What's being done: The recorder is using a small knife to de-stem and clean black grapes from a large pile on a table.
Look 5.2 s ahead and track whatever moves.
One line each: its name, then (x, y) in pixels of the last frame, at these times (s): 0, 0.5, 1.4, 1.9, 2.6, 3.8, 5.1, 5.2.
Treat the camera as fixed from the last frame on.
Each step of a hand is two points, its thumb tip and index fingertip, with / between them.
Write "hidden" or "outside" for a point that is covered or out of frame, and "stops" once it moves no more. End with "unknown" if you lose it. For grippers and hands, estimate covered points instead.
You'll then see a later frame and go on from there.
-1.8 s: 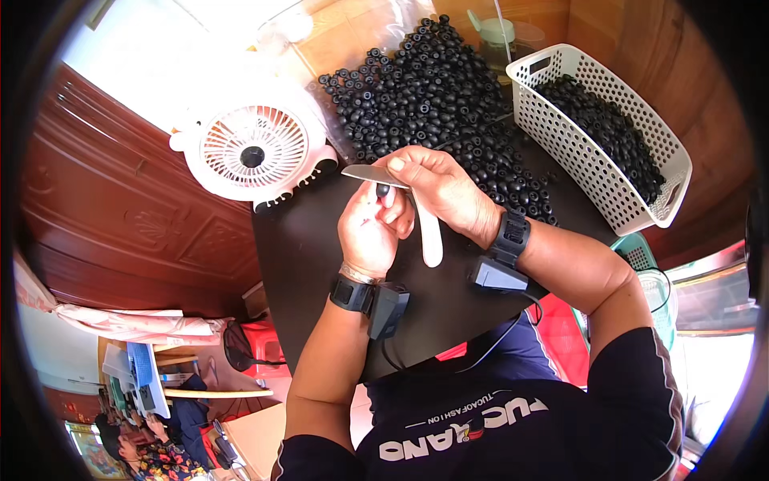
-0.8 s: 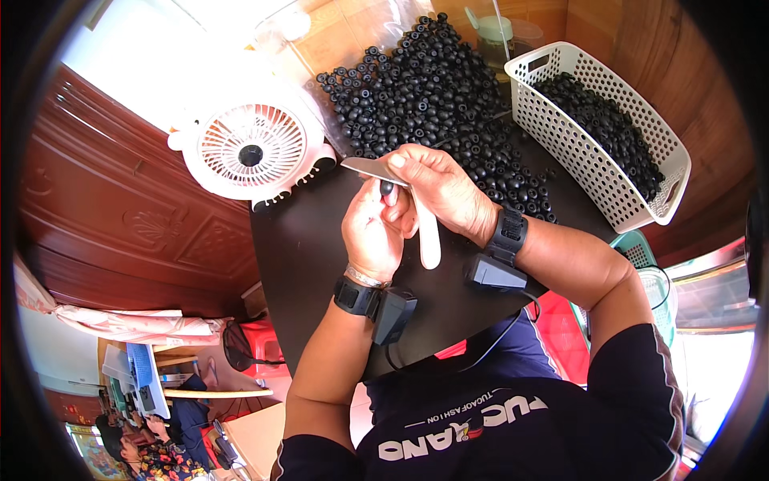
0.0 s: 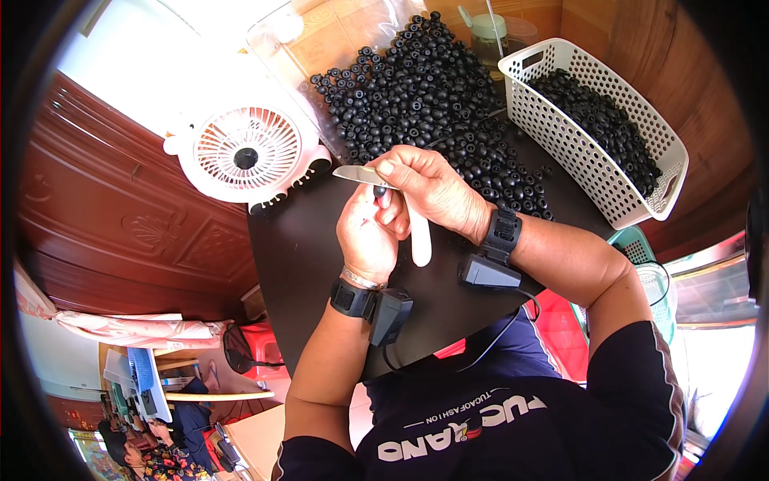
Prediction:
black grape-like oval bead: (379, 190) (381, 189) (381, 191) (384, 197) (381, 193) (362, 188) (374, 188) (374, 188)

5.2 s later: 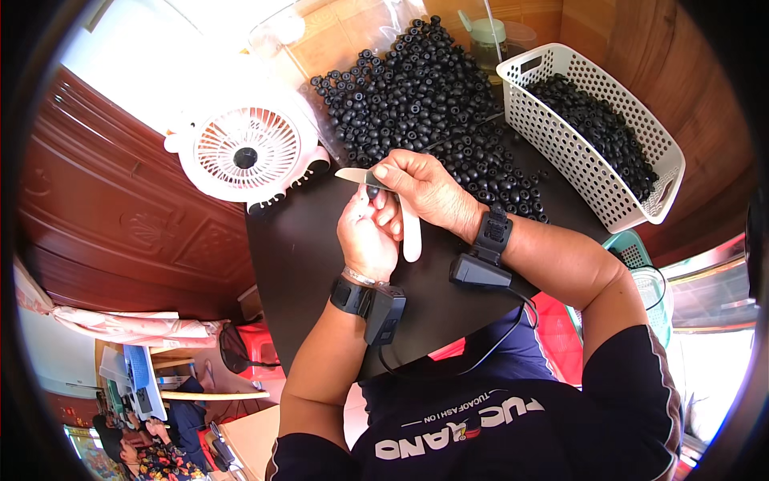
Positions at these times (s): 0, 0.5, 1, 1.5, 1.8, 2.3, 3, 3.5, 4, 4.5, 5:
small white-handled folding knife: (405, 203) (403, 208) (405, 204) (416, 174) (391, 116) (408, 123) (430, 133) (409, 195) (408, 197) (408, 198) (398, 219)
black grape-like oval bead: (371, 190) (371, 195) (377, 190) (394, 95) hidden hidden hidden (376, 184) (373, 184) (373, 185) (362, 189)
left hand: (358, 181)/(375, 202) (359, 185)/(374, 203) (364, 182)/(380, 194) (372, 82)/(395, 103) (490, 26)/(501, 49) (352, 173)/(359, 181) (389, 187)/(381, 185) (367, 186)/(381, 175) (366, 185)/(379, 186) (361, 185)/(380, 187) (341, 188)/(362, 196)
right hand: (379, 168)/(379, 189) (375, 173)/(377, 194) (379, 164)/(379, 187) (406, 129)/(399, 148) (408, 129)/(398, 127) unknown

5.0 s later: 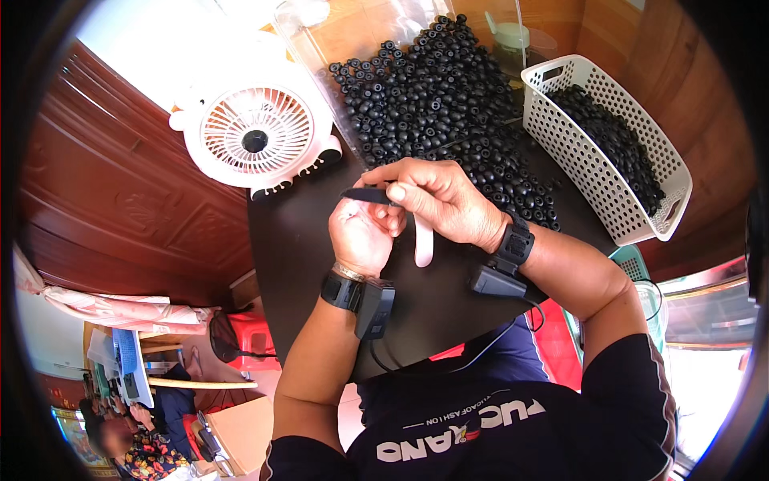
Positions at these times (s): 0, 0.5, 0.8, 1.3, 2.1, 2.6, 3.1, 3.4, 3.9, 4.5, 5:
small white-handled folding knife: (418, 216) (427, 201) (423, 204) (421, 209) (420, 212) (422, 210) (419, 216) (427, 189) (388, 133) (461, 124) (452, 133)
black grape-like oval bead: (379, 183) (368, 186) (387, 193) (388, 194) (393, 196) (391, 195) (391, 198) (376, 184) (559, 60) hidden hidden
left hand: (356, 180)/(378, 190) (356, 181)/(371, 199) (373, 186)/(385, 205) (373, 183)/(389, 205) (377, 184)/(395, 201) (375, 182)/(391, 204) (376, 187)/(392, 204) (365, 185)/(376, 198) (542, 43)/(551, 65) (379, 166)/(384, 172) (410, 189)/(396, 180)
right hand: (395, 189)/(379, 192) (409, 168)/(398, 182) (407, 160)/(387, 175) (401, 166)/(381, 177) (399, 170)/(382, 184) (401, 167)/(395, 189) (398, 174)/(385, 190) (413, 145)/(402, 165) (413, 146)/(404, 132) (464, 85)/(451, 102) (453, 94)/(441, 111)

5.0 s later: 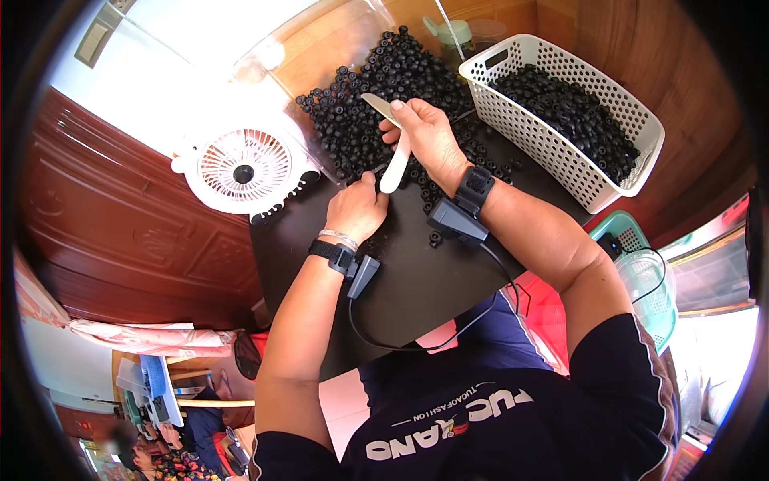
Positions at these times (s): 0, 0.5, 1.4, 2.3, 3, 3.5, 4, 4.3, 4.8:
small white-handled folding knife: (402, 138) (397, 149) (383, 195) (371, 219) (378, 208) (377, 210) (381, 203) (382, 206) (380, 211)
black grape-like oval bead: hidden hidden (356, 188) (336, 194) (352, 202) (356, 203) (361, 202) (353, 202) (352, 203)
left hand: (381, 195)/(369, 189) (370, 179)/(372, 185) (344, 187)/(362, 194) (320, 192)/(339, 200) (337, 191)/(351, 207) (340, 196)/(355, 210) (344, 197)/(358, 209) (340, 196)/(353, 212) (336, 196)/(352, 213)
right hand: (395, 104)/(390, 121) (386, 115)/(381, 133) (361, 165)/(367, 182) (349, 197)/(343, 201) (353, 175)/(346, 191) (352, 183)/(349, 198) (357, 169)/(353, 189) (355, 177)/(353, 194) (352, 182)/(345, 197)

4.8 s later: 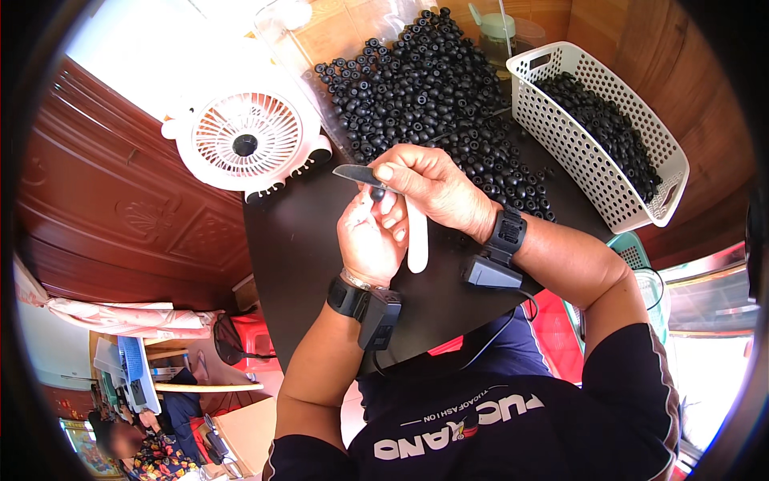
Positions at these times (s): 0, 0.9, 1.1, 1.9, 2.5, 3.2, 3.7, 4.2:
small white-handled folding knife: (412, 206) (413, 205) (411, 206) (409, 214) (404, 226) (430, 151) (445, 108) (453, 108)
black grape-like oval bead: (377, 192) (378, 192) (377, 193) (365, 191) (356, 189) (485, 48) hidden hidden
left hand: (360, 182)/(376, 204) (363, 178)/(380, 204) (362, 182)/(377, 203) (346, 179)/(367, 195) (343, 176)/(369, 185) (458, 31)/(471, 70) (415, 91)/(424, 116) (422, 179)/(407, 175)
right hand: (384, 169)/(372, 185) (385, 165)/(372, 182) (384, 169)/(372, 184) (380, 181)/(366, 181) (373, 200)/(364, 189) (401, 121)/(400, 136) (443, 76)/(436, 91) (454, 70)/(445, 88)

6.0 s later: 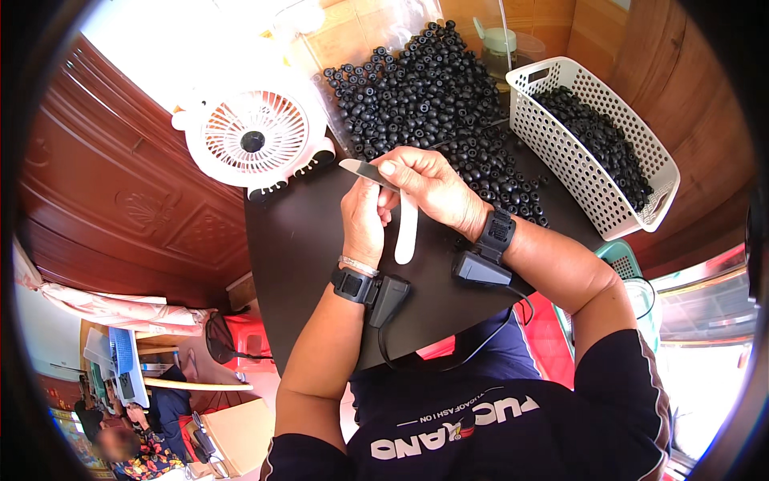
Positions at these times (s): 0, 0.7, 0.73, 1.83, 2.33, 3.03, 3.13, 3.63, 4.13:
black grape-like oval bead: hidden hidden hidden (360, 182) (372, 186) (372, 188) (372, 189) (375, 191) (382, 191)
left hand: (365, 171)/(391, 182) (361, 174)/(380, 175) (361, 175)/(380, 176) (346, 178)/(363, 191) (357, 183)/(374, 198) (356, 184)/(372, 200) (356, 184)/(373, 200) (359, 183)/(375, 199) (368, 183)/(382, 200)

